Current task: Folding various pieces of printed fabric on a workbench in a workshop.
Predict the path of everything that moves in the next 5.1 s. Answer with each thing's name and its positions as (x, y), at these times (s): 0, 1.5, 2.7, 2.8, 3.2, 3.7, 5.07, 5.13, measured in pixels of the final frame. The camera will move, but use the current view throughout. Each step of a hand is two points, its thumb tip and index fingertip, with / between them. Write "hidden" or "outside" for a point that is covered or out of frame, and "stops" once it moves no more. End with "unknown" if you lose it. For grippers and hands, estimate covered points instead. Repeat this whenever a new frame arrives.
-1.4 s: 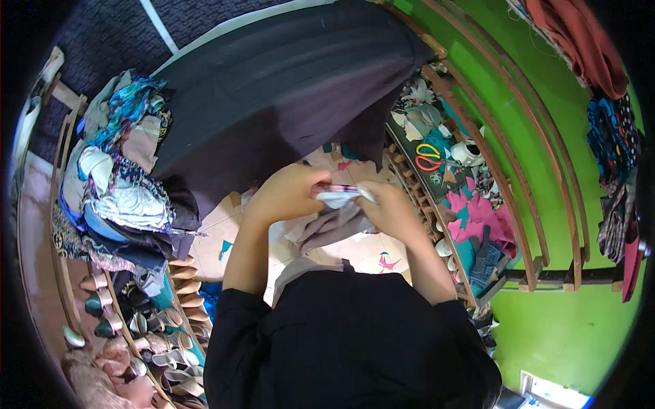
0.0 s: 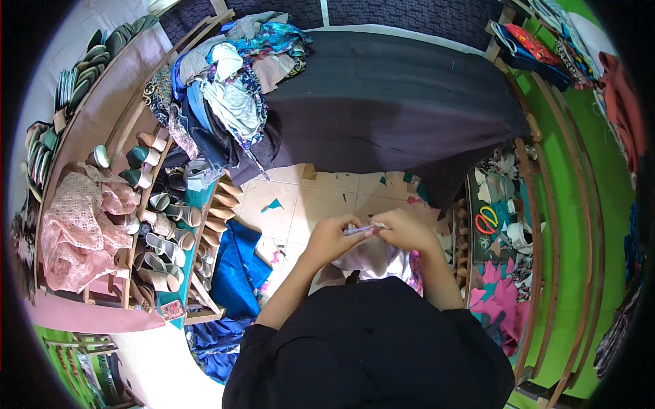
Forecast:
pink floral printed fabric: (374, 256) (409, 263) (381, 202) (375, 185) (297, 123) (338, 147) (428, 232) (429, 230)
left hand: (368, 233)/(361, 227) (406, 222)/(412, 218) (367, 160)/(371, 170) (357, 137)/(358, 147) (216, 28)/(223, 26) (191, 45)/(194, 41) (448, 198)/(448, 191) (447, 212)/(446, 204)
right hand: (377, 230)/(377, 227) (423, 227)/(415, 199) (367, 187)/(370, 175) (359, 181)/(361, 169) (357, 196)/(357, 187) (440, 212)/(437, 207) (479, 212)/(485, 211) (481, 211)/(488, 209)

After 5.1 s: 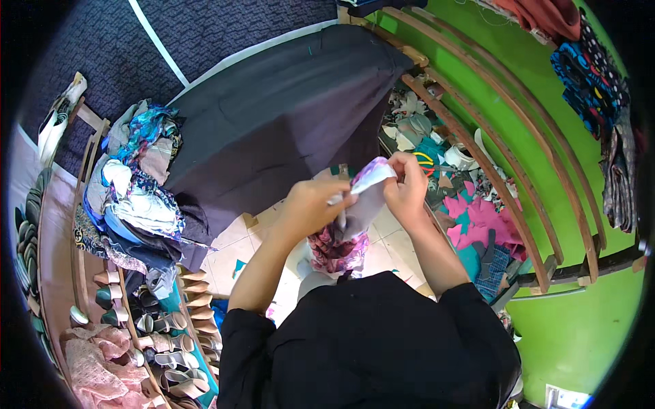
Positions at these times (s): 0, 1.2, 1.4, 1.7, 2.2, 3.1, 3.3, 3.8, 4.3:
pink floral printed fabric: (346, 225) (297, 231) (303, 217) (282, 203) (271, 176) (229, 71) (231, 69) (253, 95) (255, 104)
left hand: (352, 199)/(347, 193) (273, 182)/(261, 180) (230, 183)/(217, 179) (149, 215)/(140, 209) (140, 188)/(145, 186) (109, 63)/(112, 57) (127, 59)/(129, 57) (173, 88)/(171, 89) (183, 97)/(173, 88)
right hand: (388, 174)/(392, 169) (317, 177)/(304, 162) (374, 79)/(367, 61) (437, 74)/(429, 77) (409, 47)/(392, 45) outside outside (342, 10)/(339, 15) (316, 25)/(321, 20)

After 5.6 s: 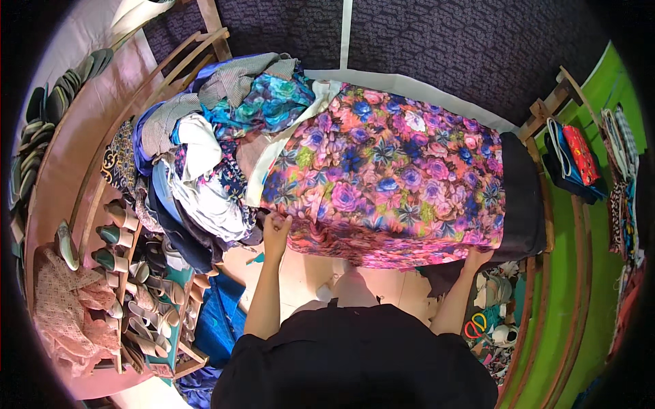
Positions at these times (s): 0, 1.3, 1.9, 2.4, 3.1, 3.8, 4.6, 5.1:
pink floral printed fabric: (384, 179) (385, 178) (402, 178) (389, 175) (386, 178) (387, 179) (396, 206) (392, 263)
left hand: (289, 218)/(273, 211) (278, 217)/(277, 214) (310, 223)/(301, 217) (254, 202)/(249, 200) (265, 204)/(258, 202) (261, 207)/(257, 204) (249, 218)/(253, 224) (235, 265)/(242, 265)
right hand: (472, 244)/(491, 245) (489, 248)/(490, 246) (496, 242)/(488, 241) (486, 245)/(487, 240) (474, 249)/(473, 247) (447, 263)/(447, 261) (486, 303)/(485, 297) (489, 347)/(482, 347)

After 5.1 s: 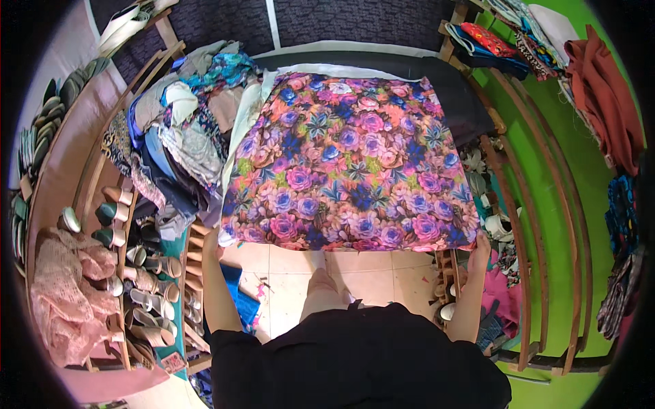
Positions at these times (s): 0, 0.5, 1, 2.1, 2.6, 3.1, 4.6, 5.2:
pink floral printed fabric: (346, 164) (348, 186) (347, 202) (345, 227) (346, 171) (349, 161) (332, 84) (328, 71)
left hand: (218, 224)/(224, 223) (227, 232)/(228, 240) (231, 278)/(236, 280) (186, 187)/(192, 196) (186, 131)/(191, 137) (198, 111)/(207, 113) (233, 11)/(243, 13) (219, 25)/(226, 26)
right hand: (481, 229)/(475, 232) (479, 236)/(476, 231) (459, 266)/(455, 267) (481, 175)/(474, 180) (505, 139)/(499, 136) (490, 130)/(484, 127) (465, 46)/(462, 45) (474, 42)/(471, 41)

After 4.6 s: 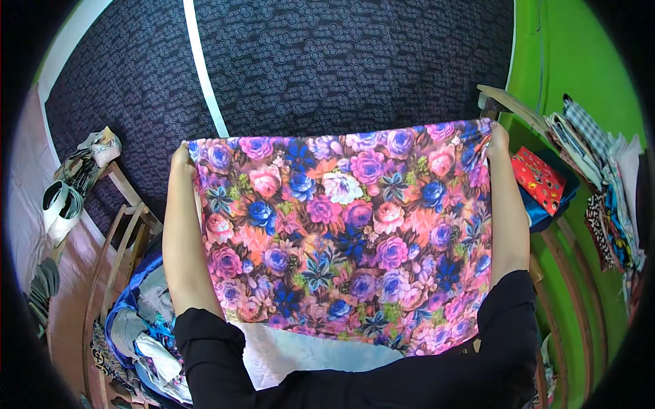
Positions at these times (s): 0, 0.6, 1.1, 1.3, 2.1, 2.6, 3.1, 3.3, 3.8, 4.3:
pink floral printed fabric: (343, 240) (337, 251) (362, 306) (364, 309) (363, 299) (352, 298) (346, 208) (337, 148) (373, 246) (369, 252)
left hand: (187, 138)/(199, 138) (170, 175)/(179, 175) (188, 356)/(196, 349) (226, 371)/(234, 368) (273, 303)/(268, 286) (258, 291)/(249, 279) (201, 166)/(197, 162) (184, 150)/(191, 138) (271, 321)/(281, 309) (259, 300)/(244, 286)
right hand: (494, 121)/(490, 121) (513, 124)/(509, 122) (540, 277)/(534, 274) (514, 299)/(509, 299) (457, 262)/(459, 240) (454, 248)/(442, 229) (473, 130)/(470, 123) (490, 107)/(481, 97) (495, 275)/(488, 259) (497, 275)/(496, 250)

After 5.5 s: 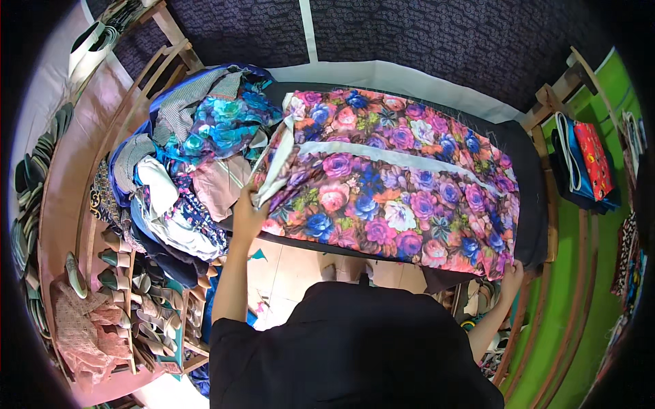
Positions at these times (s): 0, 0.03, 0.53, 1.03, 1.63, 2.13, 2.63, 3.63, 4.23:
pink floral printed fabric: (391, 179) (392, 180) (398, 195) (405, 201) (405, 198) (408, 196) (402, 193) (397, 191) (401, 183)
left hand: (266, 205)/(262, 193) (263, 204)/(257, 193) (239, 208)/(238, 201) (236, 201)/(229, 196) (285, 170)/(285, 166) (309, 204)/(307, 186) (273, 244)/(283, 230) (268, 130)/(268, 126) (399, 160)/(397, 146)
right hand: (507, 262)/(507, 265) (508, 261)/(508, 264) (505, 275)/(506, 271) (501, 273)/(504, 272) (521, 238)/(522, 237) (488, 238)/(506, 216) (489, 276)/(491, 256) (525, 204)/(523, 199) (440, 216)/(455, 196)

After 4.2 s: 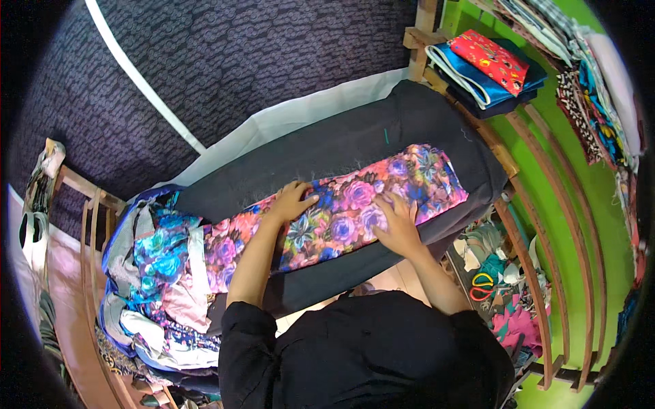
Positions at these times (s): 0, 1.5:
left hand: (317, 197)/(310, 184) (338, 193)/(318, 175)
right hand: (380, 223)/(383, 198) (394, 238)/(393, 234)

